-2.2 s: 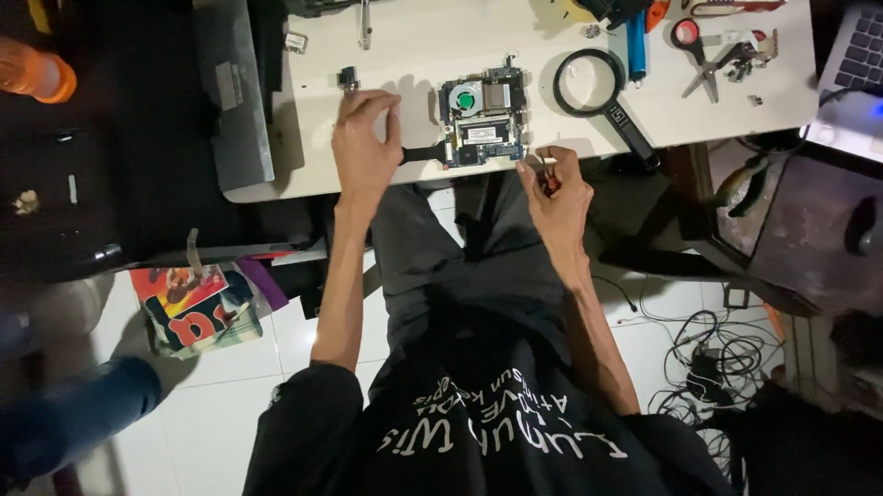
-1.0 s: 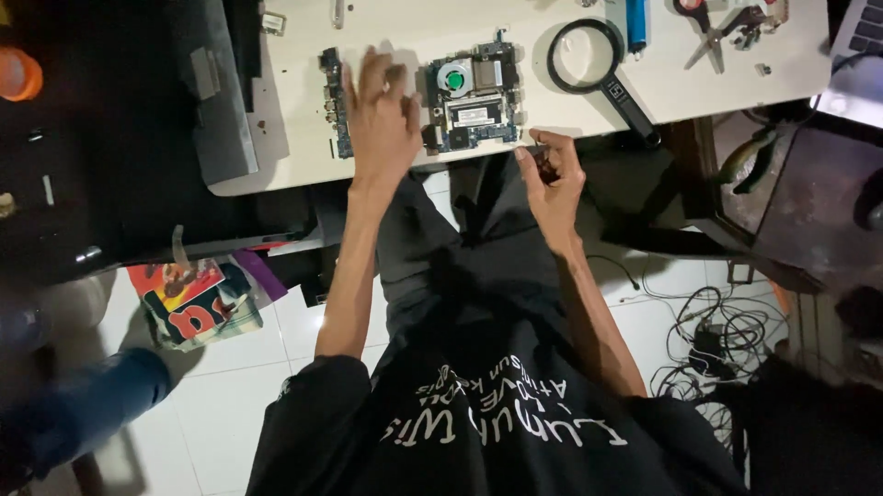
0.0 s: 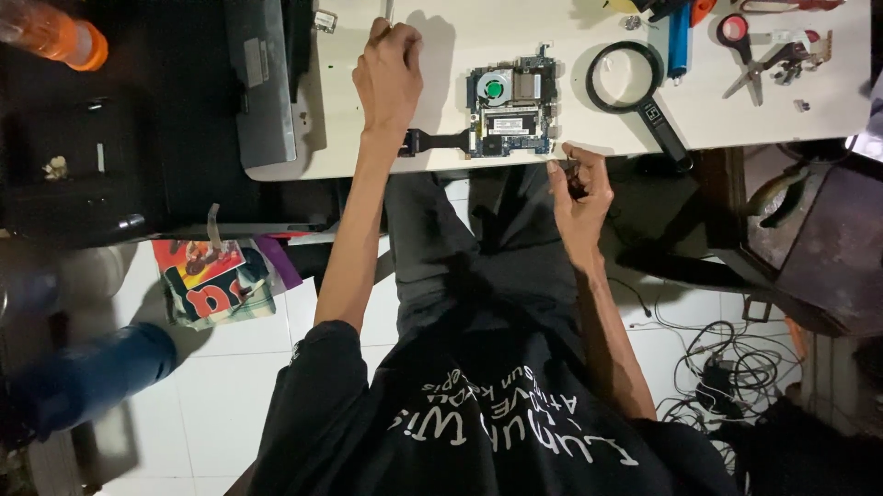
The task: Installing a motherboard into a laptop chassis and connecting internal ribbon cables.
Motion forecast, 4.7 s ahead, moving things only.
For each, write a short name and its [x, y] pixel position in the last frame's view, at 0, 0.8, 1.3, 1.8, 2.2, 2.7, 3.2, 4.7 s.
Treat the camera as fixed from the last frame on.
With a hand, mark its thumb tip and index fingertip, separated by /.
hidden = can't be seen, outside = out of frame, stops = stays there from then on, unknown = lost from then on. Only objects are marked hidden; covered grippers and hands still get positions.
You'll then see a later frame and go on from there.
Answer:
small screwdriver with orange collar: [571, 171] [572, 172] [571, 172] [572, 175] [571, 159] [557, 154] [551, 153] [558, 181]
tiny dark screw: hidden [425, 59] [451, 67] [476, 108] [508, 121] [525, 136] [521, 136] hidden
left hand: [411, 48]/[412, 47] [412, 77]/[416, 67] [444, 76]/[446, 73] [471, 114]/[475, 111] [504, 123]/[503, 130] [516, 138]/[517, 133] [513, 140]/[514, 138] [357, 74]/[356, 67]
right hand: [552, 167]/[564, 150] [554, 166]/[567, 150] [554, 170]/[565, 152] [555, 171]/[567, 154] [548, 148]/[551, 147] [533, 137]/[537, 145] [528, 145]/[532, 134] [532, 175]/[531, 165]

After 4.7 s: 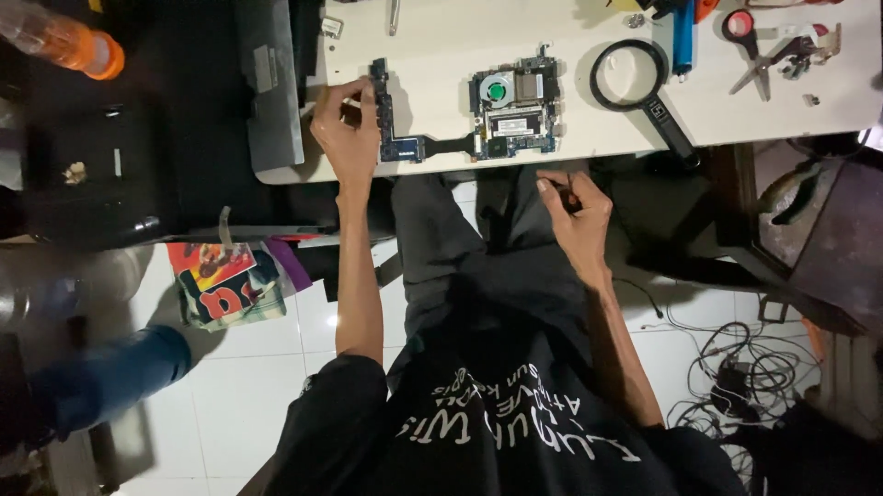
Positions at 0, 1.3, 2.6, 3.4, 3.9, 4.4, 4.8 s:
laptop motherboard with fan and ribbon-attached side board: [513, 109] [519, 120] [530, 129] [536, 131] [543, 135] [523, 134] [523, 134]
small screwdriver with orange collar: [568, 192] [575, 174] [578, 179] [548, 197] [529, 201] [523, 219] [533, 202]
left hand: [368, 92]/[367, 85] [476, 133]/[474, 110] [480, 127]/[473, 103] [477, 112]/[490, 95] [475, 102]/[495, 86] [529, 196]/[524, 186] [513, 185]/[511, 188]
right hand: [542, 186]/[542, 177] [549, 172]/[559, 158] [547, 172]/[556, 170] [520, 194]/[528, 194] [509, 204]/[509, 196] [531, 225]/[517, 206] [535, 206]/[540, 200]

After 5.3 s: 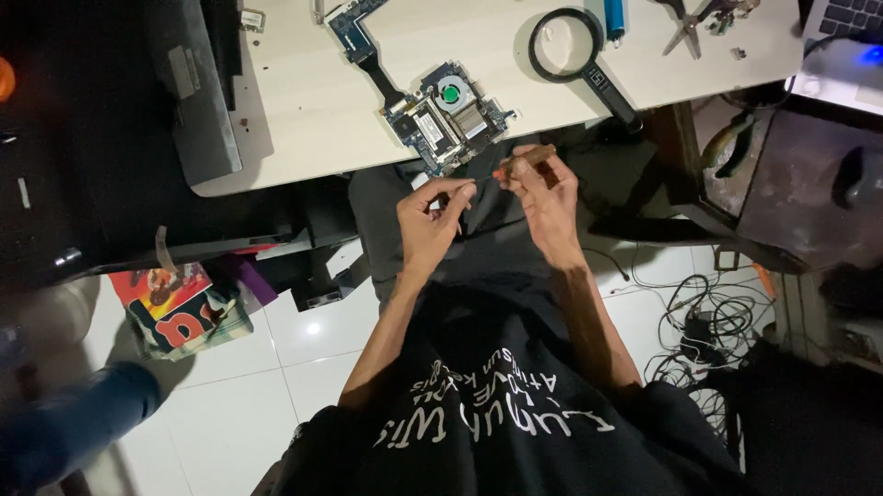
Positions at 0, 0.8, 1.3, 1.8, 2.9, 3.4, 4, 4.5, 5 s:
laptop motherboard with fan and ribbon-attached side board: [448, 118] [448, 118] [448, 118] [448, 118] [443, 112] [445, 114] [443, 108] [443, 104] [445, 99]
small screwdriver with orange collar: [506, 168] [469, 171] [493, 113] [494, 115] [522, 66] [508, 64] [499, 66] [490, 62] [491, 63]
left hand: [471, 186]/[471, 181] [452, 154]/[460, 160] [462, 144]/[470, 139] [470, 149]/[482, 155] [439, 120]/[434, 90] [429, 116]/[436, 96] [483, 103]/[478, 92] [485, 103]/[470, 115] [485, 100]/[474, 103]
right hand: [515, 159]/[514, 151] [534, 120]/[527, 116] [494, 110]/[494, 119] [484, 135]/[495, 131] [503, 71]/[507, 64] [490, 79]/[496, 65] [481, 82]/[493, 67] [464, 74]/[483, 52] [476, 75]/[481, 55]

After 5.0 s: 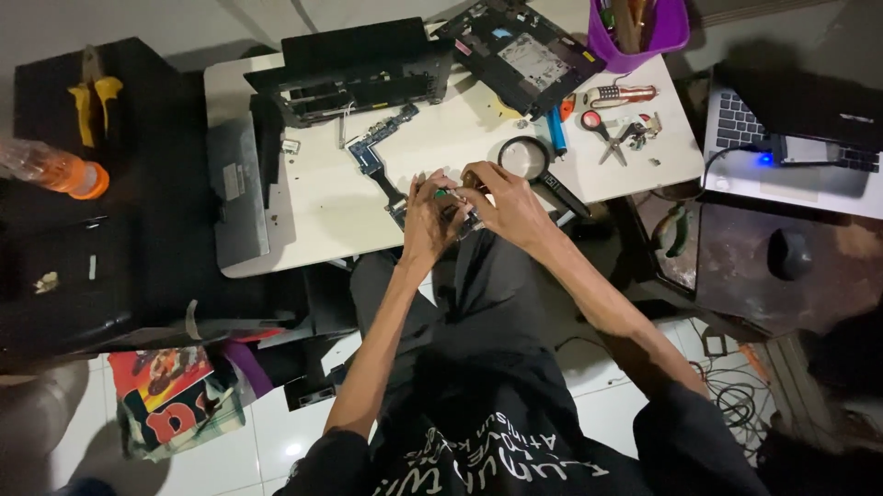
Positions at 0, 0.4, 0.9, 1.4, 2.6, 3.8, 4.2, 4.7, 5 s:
laptop motherboard with fan and ribbon-attached side board: [437, 205] [435, 209] [440, 213] [439, 214] [437, 213] [443, 213] [442, 215] [440, 221] [442, 224]
small screwdriver with orange collar: [469, 180] [460, 184] [458, 190] [455, 195] hidden hidden [451, 197] [446, 206] [449, 205]
right hand: [459, 188]/[461, 176] [451, 180]/[446, 173] [463, 163]/[457, 201] [465, 161]/[454, 191] [461, 160]/[455, 198] [451, 162]/[468, 193] [452, 189]/[474, 183] [468, 210]/[456, 191] [460, 196]/[470, 191]

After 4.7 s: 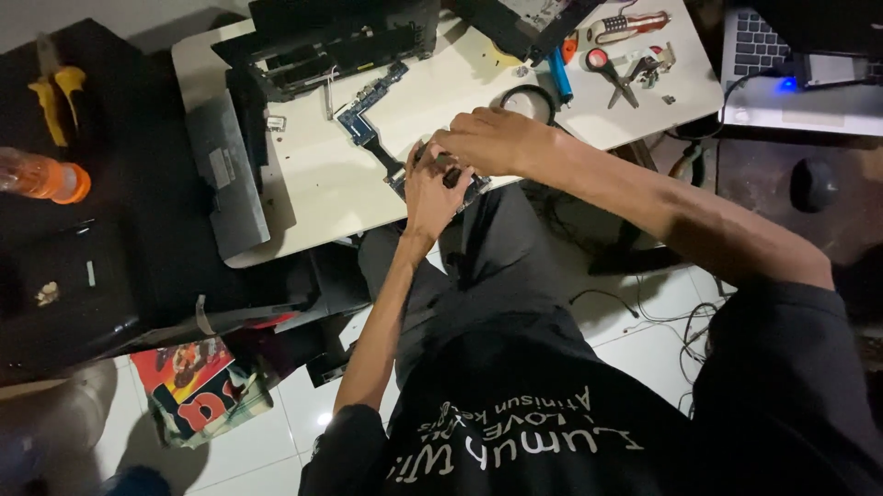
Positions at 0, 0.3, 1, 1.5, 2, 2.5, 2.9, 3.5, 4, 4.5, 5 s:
left hand: [474, 164]/[461, 176] [476, 166]/[466, 174] [474, 163]/[465, 173] [476, 165]/[460, 177] [467, 162]/[453, 168] [463, 167]/[453, 158] [446, 167]/[451, 167] [460, 166]/[458, 165] [465, 165]/[459, 164] [466, 166]/[462, 164] [467, 162]/[453, 167]
right hand: [468, 161]/[453, 140] [459, 147]/[470, 140] [458, 101]/[455, 150] [451, 118]/[473, 157] [456, 101]/[454, 147] [443, 114]/[469, 153] [449, 114]/[454, 139] [438, 123]/[457, 127] [460, 153]/[453, 136] [453, 148]/[459, 132] [460, 157]/[451, 130]

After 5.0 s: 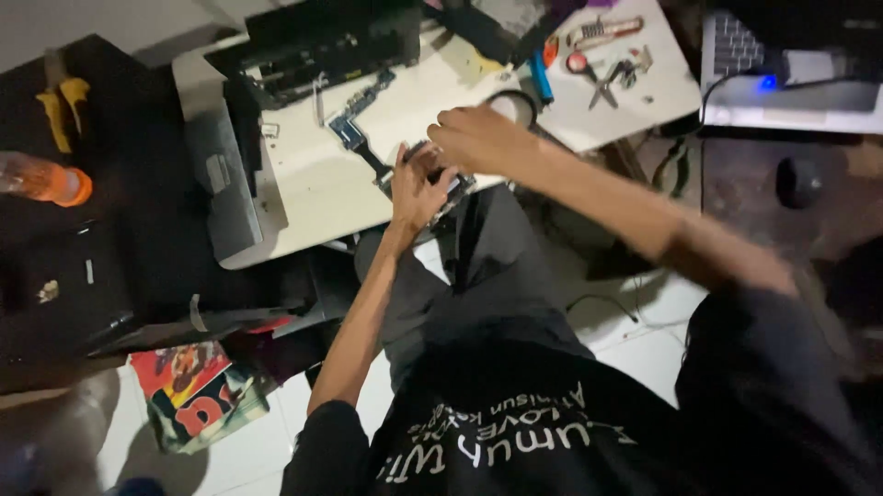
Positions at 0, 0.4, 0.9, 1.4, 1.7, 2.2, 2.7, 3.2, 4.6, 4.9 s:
laptop motherboard with fan and ribbon-attached side board: [426, 179] [427, 169] [427, 167] [426, 164] [428, 168] [425, 167] [431, 170] [429, 164] stops
right hand: [451, 158]/[441, 132] [441, 89]/[438, 136] [432, 102]/[456, 147] [442, 92]/[441, 138] [433, 101]/[449, 147] [436, 93]/[431, 134] [422, 117]/[456, 144] [437, 101]/[454, 145] [439, 87]/[449, 138] [417, 107]/[461, 138]

